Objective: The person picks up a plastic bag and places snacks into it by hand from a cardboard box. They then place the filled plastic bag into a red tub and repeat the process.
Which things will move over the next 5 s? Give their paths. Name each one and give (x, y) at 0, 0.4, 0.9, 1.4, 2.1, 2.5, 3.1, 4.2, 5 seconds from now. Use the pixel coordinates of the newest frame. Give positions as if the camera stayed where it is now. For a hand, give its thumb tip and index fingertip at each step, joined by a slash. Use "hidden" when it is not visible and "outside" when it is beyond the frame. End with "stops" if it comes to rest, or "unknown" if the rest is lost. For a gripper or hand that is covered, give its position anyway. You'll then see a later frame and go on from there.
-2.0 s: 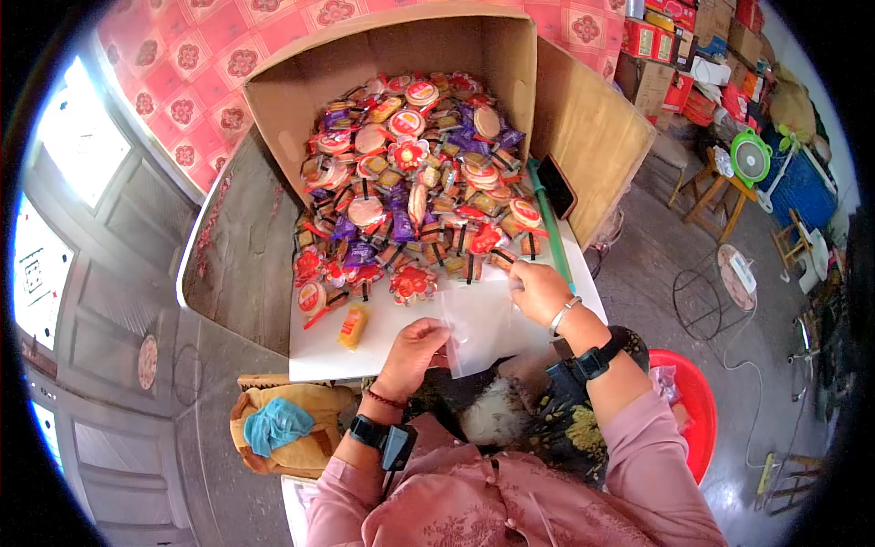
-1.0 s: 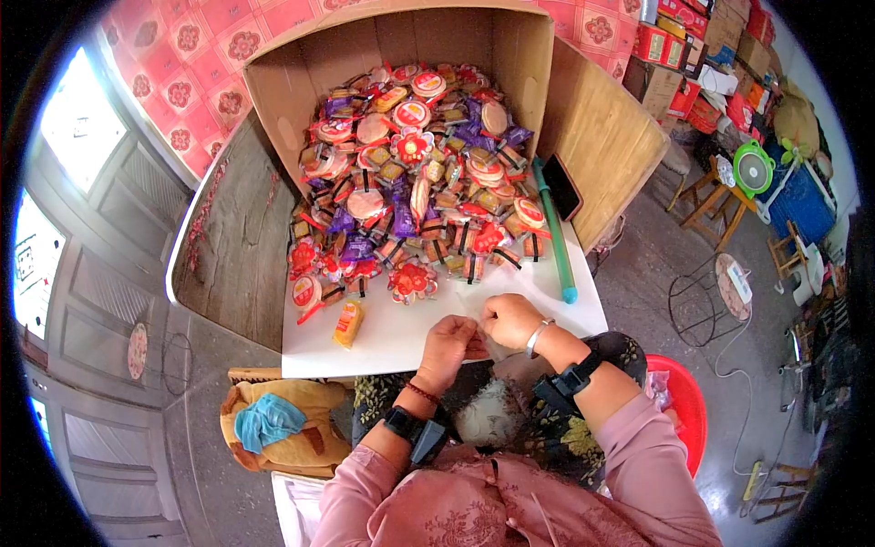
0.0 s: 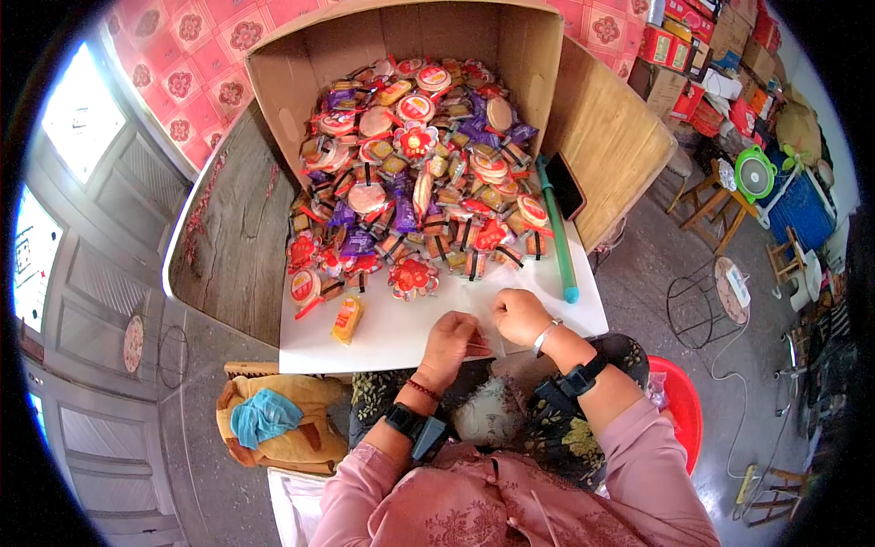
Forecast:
red flower-shaped snack pack: (413, 278) (413, 278) (413, 278) (413, 278) (413, 278) (413, 278) (413, 278) (380, 292) (381, 308)
small brown snack with black stripe: hidden hidden hidden hidden hidden hidden hidden (427, 282) (483, 325)
left hand: (473, 315)/(479, 321) (471, 320)/(465, 309) (459, 319)/(456, 309) (351, 322)/(335, 307) (337, 321)/(325, 305) (334, 318)/(323, 300) (401, 308)/(393, 281) (438, 289)/(423, 269) (498, 332)/(480, 317)

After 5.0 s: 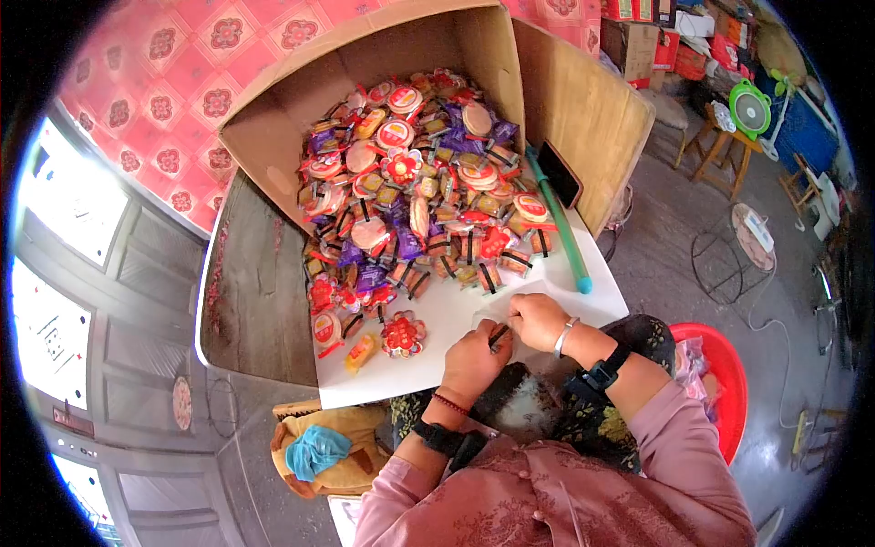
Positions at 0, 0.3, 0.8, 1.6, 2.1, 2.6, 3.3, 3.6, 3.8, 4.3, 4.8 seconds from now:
clear plastic bag: (498, 320) (499, 325) (515, 309) (517, 307) (521, 314) (512, 318) (522, 309) (521, 309) (521, 310) (523, 308) (513, 317)
small brown snack with black stripe: (498, 335) (499, 339) (518, 324) hidden hidden hidden hidden hidden hidden hidden hidden
small brown snack with black stripe: (488, 279) (488, 279) (488, 279) (471, 302) (506, 329) hidden hidden hidden hidden hidden hidden
small brown snack with black stripe: (515, 263) (515, 263) (515, 263) (515, 263) (515, 263) (515, 263) (515, 263) (525, 268) (526, 270) (472, 289) (503, 332)
left hand: (513, 340)/(494, 328) (516, 337)/(507, 323) (479, 291)/(474, 288) (467, 290)/(462, 286) (503, 325)/(493, 312) (510, 325)/(507, 323) (505, 271)/(510, 253) (523, 273)/(526, 249) (528, 274)/(526, 259) (468, 281)/(474, 286) (500, 323)/(498, 315)
right hand: (511, 314)/(516, 313) (508, 319)/(513, 319) (520, 308)/(524, 306) (528, 311)/(528, 305) (525, 307)/(527, 306) (512, 315)/(514, 315) (528, 310)/(529, 307) (531, 313)/(531, 311) (531, 315)/(530, 310) (534, 313)/(532, 308) (524, 313)/(526, 309)

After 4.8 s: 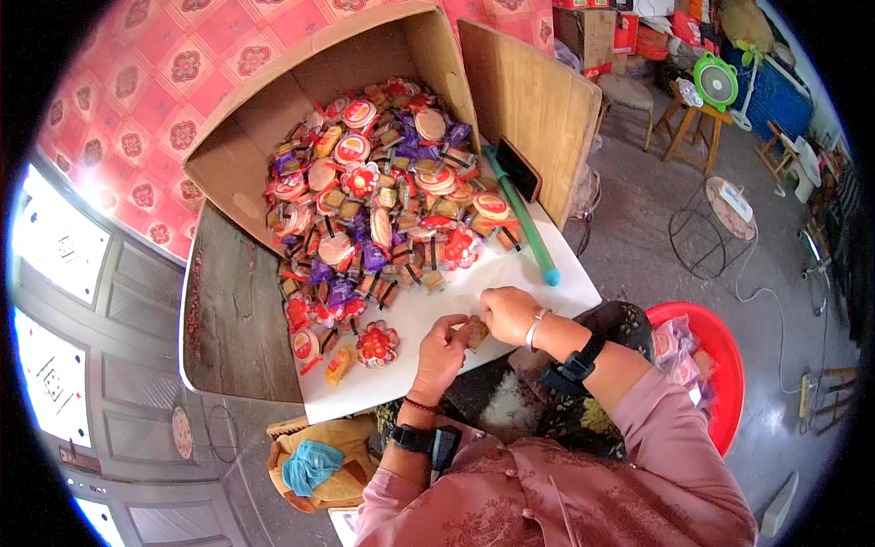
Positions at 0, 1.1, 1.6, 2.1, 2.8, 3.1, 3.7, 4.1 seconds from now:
small brown snack with black stripe: hidden hidden (422, 274) (438, 316) hidden hidden hidden hidden
left hand: (466, 324)/(464, 316) (443, 281)/(424, 266) (444, 279)/(425, 270) (426, 310)/(440, 307) (483, 329)/(488, 318) (452, 325)/(448, 316) (465, 310)/(468, 311) (423, 310)/(443, 300)
right hand: (489, 312)/(491, 308) (484, 307)/(488, 308) (487, 306)/(489, 307) (489, 307)/(489, 306) (472, 320)/(475, 322) (475, 307)/(477, 306) (487, 287)/(492, 283) (489, 259)/(500, 256)

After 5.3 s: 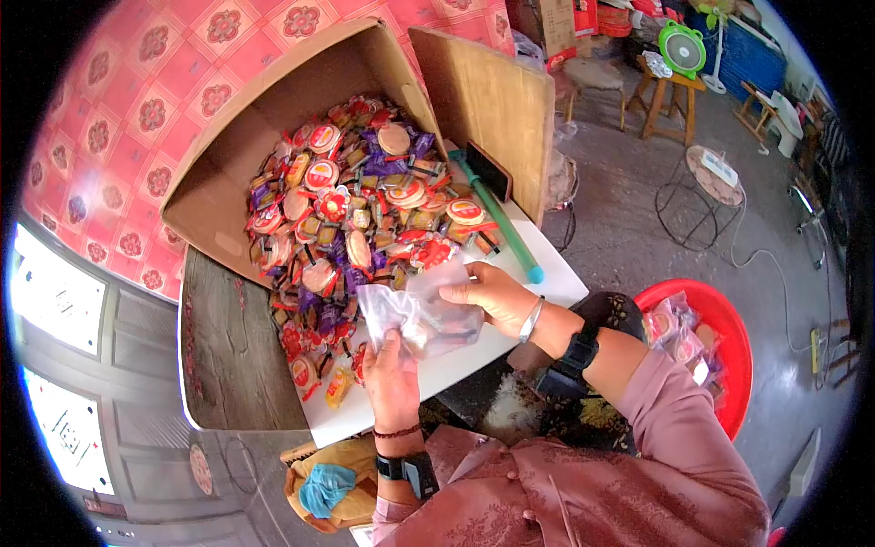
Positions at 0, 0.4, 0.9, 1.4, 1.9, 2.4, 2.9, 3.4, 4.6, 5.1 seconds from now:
clear plastic bag: (420, 315) (398, 294) (423, 283) (505, 229) (706, 324) (701, 423) (670, 405) (662, 398) (664, 401) (660, 395)
left hand: (386, 331)/(389, 313) (368, 330)/(371, 315) (427, 323)/(416, 307) (445, 316)/(452, 304) (433, 346)/(432, 330) (441, 346)/(443, 342) (446, 352)/(447, 345) (461, 354)/(461, 349) (475, 358)/(473, 351) (463, 366)/(462, 360)
right hand: (443, 282)/(435, 273) (448, 278)/(424, 289) (435, 290)/(425, 273) (511, 223)/(513, 194) (707, 327)/(710, 316) (703, 415)/(707, 409) (673, 398)/(674, 388) (659, 404)/(669, 405) (656, 401)/(665, 384) (665, 397)/(670, 386)

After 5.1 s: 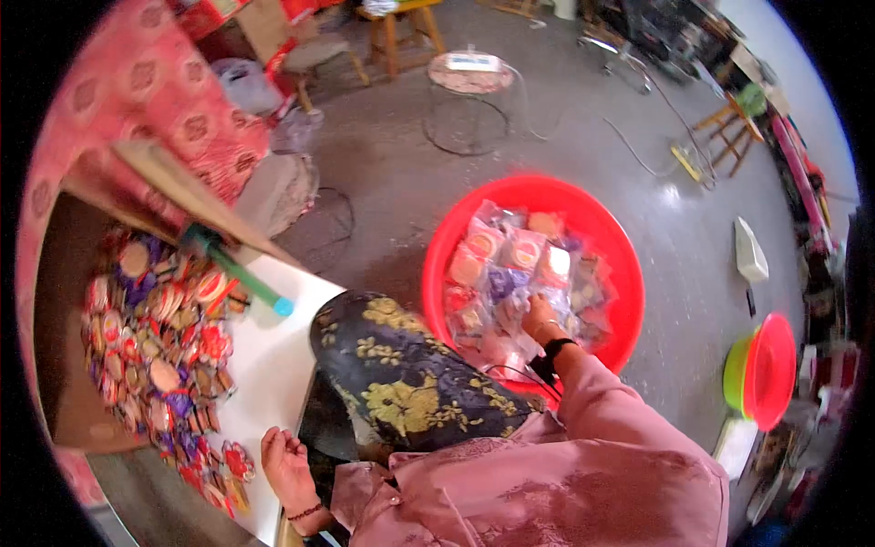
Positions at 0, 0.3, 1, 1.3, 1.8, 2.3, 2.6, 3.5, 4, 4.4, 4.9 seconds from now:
left hand: (276, 432)/(274, 425) (274, 448)/(272, 442) (264, 490)/(266, 486) (263, 508)/(264, 504) outside outside outside outside outside outside outside
right hand: (528, 311)/(529, 296) (496, 284)/(499, 281) (201, 356)/(202, 351) (218, 394)/(219, 389) (237, 394)/(234, 387) (238, 393)/(236, 391) (242, 394)/(241, 391) stops

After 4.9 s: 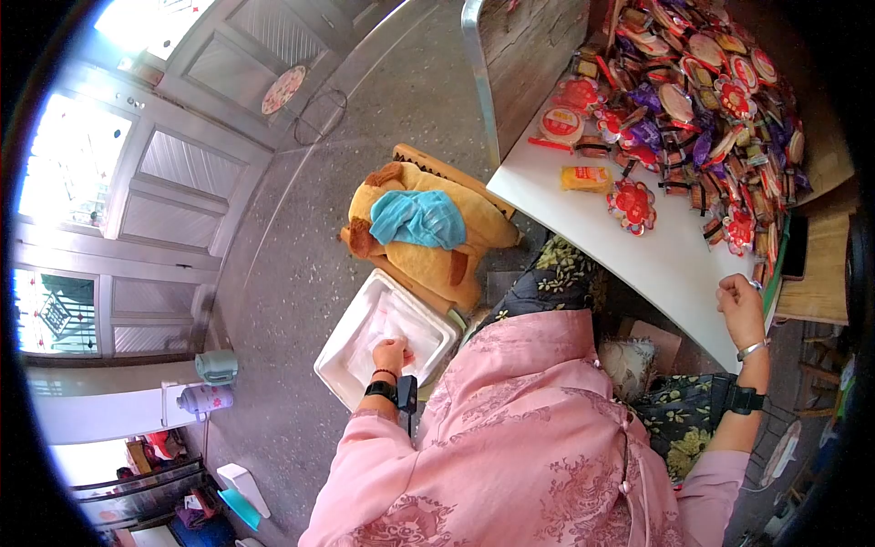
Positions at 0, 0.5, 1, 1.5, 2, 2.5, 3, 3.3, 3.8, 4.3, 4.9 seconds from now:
clear plastic bag: (387, 334) (401, 339) (699, 284) (750, 291) (746, 288) (736, 296) (732, 298) (724, 295) (710, 294) stops
left hand: (404, 333)/(401, 338) (402, 306)/(400, 314) (678, 267)/(682, 263) (740, 261)/(729, 266) (744, 279)/(738, 287) (737, 282)/(734, 292) (735, 279)/(729, 287) (726, 281)/(726, 278) (706, 284)/(707, 276) (701, 280)/(705, 272) (709, 275)/(713, 276)
right hand: (723, 288)/(724, 285) (724, 288)/(724, 283) (737, 284)/(728, 287) (759, 298)/(760, 299) (735, 302)/(741, 301) (735, 302)/(739, 305) (741, 297)/(743, 302) (741, 298)/(744, 301) (722, 303)/(723, 305) (729, 289)/(727, 293) (729, 280)/(726, 290)

